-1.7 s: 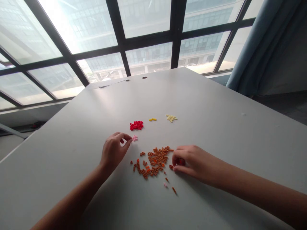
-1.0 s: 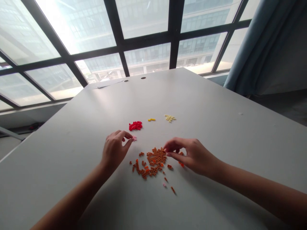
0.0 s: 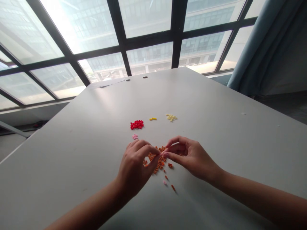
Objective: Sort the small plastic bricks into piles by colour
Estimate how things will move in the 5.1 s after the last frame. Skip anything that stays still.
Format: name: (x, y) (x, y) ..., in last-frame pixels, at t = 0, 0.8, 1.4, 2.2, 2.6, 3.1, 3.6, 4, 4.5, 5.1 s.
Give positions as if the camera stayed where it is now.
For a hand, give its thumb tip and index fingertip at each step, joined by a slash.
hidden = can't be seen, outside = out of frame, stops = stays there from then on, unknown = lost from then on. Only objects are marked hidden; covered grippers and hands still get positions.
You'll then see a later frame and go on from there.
small pink brick: (162, 154) (138, 140) hidden hidden hidden hidden hidden hidden hidden hidden
small pink brick: (165, 183) (161, 166) (160, 159) (133, 136) hidden hidden hidden hidden hidden hidden
small orange brick: (182, 163) (182, 163) (182, 163) hidden hidden (183, 159) (183, 160) (184, 159) (185, 158) (158, 133)
left hand: (159, 153)/(158, 155) (138, 141)/(138, 142) (159, 157)/(159, 159) (131, 136)/(132, 136) (129, 141)/(130, 143) (128, 142)/(129, 144) (129, 143)/(131, 144) stops
right hand: (163, 155)/(166, 149) (162, 165)/(162, 165) (162, 158)/(162, 154) (183, 164)/(183, 169) (183, 162)/(180, 164) (185, 161)/(183, 162) (185, 160)/(185, 163) (185, 159)/(187, 164) (186, 157)/(187, 161) (159, 135)/(159, 137)

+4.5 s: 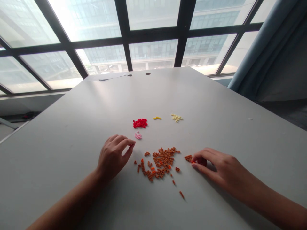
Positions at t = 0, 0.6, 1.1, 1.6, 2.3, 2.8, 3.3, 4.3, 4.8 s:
small orange brick: (193, 162) (164, 134) (159, 133) (160, 130) hidden hidden hidden hidden hidden
right hand: (194, 162)/(195, 165) (166, 136)/(165, 138) (161, 137)/(159, 140) (164, 162)/(163, 165) (164, 131)/(163, 131) (161, 132)/(158, 128) (145, 160)/(143, 162) (154, 168)/(152, 169) (155, 165)/(155, 167)

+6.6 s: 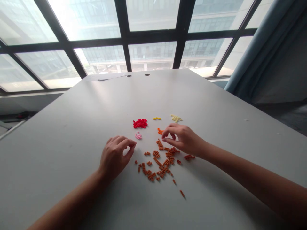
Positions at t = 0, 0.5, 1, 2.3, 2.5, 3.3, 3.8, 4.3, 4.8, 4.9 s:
pile of brown bricks: (160, 163) (160, 163) (165, 165) (169, 153) (174, 162) (190, 134) (194, 127) (200, 131) (206, 135) (206, 135)
left hand: (134, 144)/(135, 146) (134, 144)/(136, 141) (164, 189)/(155, 156) (136, 176)/(139, 159) (138, 175)/(143, 161) (143, 171)/(150, 163) (144, 172)/(151, 164) (152, 170)/(160, 166) stops
right hand: (164, 141)/(164, 141) (177, 134)/(174, 134) (165, 148)/(157, 140) (165, 172)/(155, 169) (173, 186)/(161, 172) (181, 147)/(174, 146) (196, 127)/(190, 129) (196, 120)/(192, 121) (216, 101)/(198, 115) (210, 104)/(198, 116)

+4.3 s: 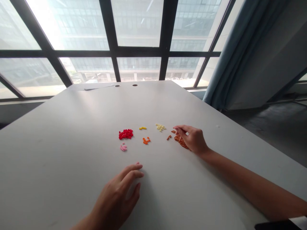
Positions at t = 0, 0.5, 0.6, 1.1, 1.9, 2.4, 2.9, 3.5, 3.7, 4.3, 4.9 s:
pile of brown bricks: (180, 139) (186, 142) (186, 142) (185, 138) (183, 131) (185, 133) (183, 132) (183, 131) stops
pile of pale yellow bricks: (160, 127) (160, 127) (160, 127) (160, 127) (160, 127) (160, 127) (160, 127) (160, 127) (160, 127) (159, 127) (171, 121)
right hand: (176, 129)/(174, 129) (190, 112)/(179, 124) (186, 115)/(179, 125) (173, 136)/(168, 134) (179, 134)/(180, 124) (192, 120)/(190, 120) (190, 127)/(191, 122) (172, 134)/(168, 127) (176, 133)/(171, 130) (153, 128)/(157, 122) (170, 115)/(170, 114)

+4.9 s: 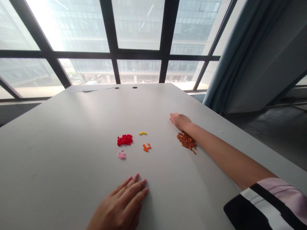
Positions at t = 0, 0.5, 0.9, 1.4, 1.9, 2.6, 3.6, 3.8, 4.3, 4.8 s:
pile of bright yellow bricks: (143, 134) (143, 134) (143, 134) (142, 134) (164, 122) (161, 127) (169, 121) stops
pile of pale yellow bricks: (172, 126) (180, 122) stops
right hand: (170, 119)/(171, 118) (184, 113)/(182, 115) (182, 125)/(184, 123) (143, 136)/(141, 131) (164, 123)/(161, 123) (164, 123)/(160, 123) (169, 119)/(169, 119) (169, 119)/(169, 118) (144, 152)/(138, 151) (166, 145)/(162, 145)

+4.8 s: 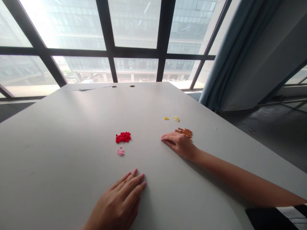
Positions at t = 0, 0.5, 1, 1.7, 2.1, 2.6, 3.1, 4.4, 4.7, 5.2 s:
pile of red bricks: (123, 137) (123, 137) (118, 139) hidden hidden (150, 116) (154, 121) stops
right hand: (164, 141)/(160, 141) (154, 135)/(150, 135) (113, 141)/(110, 140) (122, 133)/(120, 134) (139, 122)/(137, 123) (150, 116)/(148, 117) (154, 113)/(152, 115) (128, 157)/(123, 156) (145, 144)/(141, 143) (150, 140)/(147, 139)

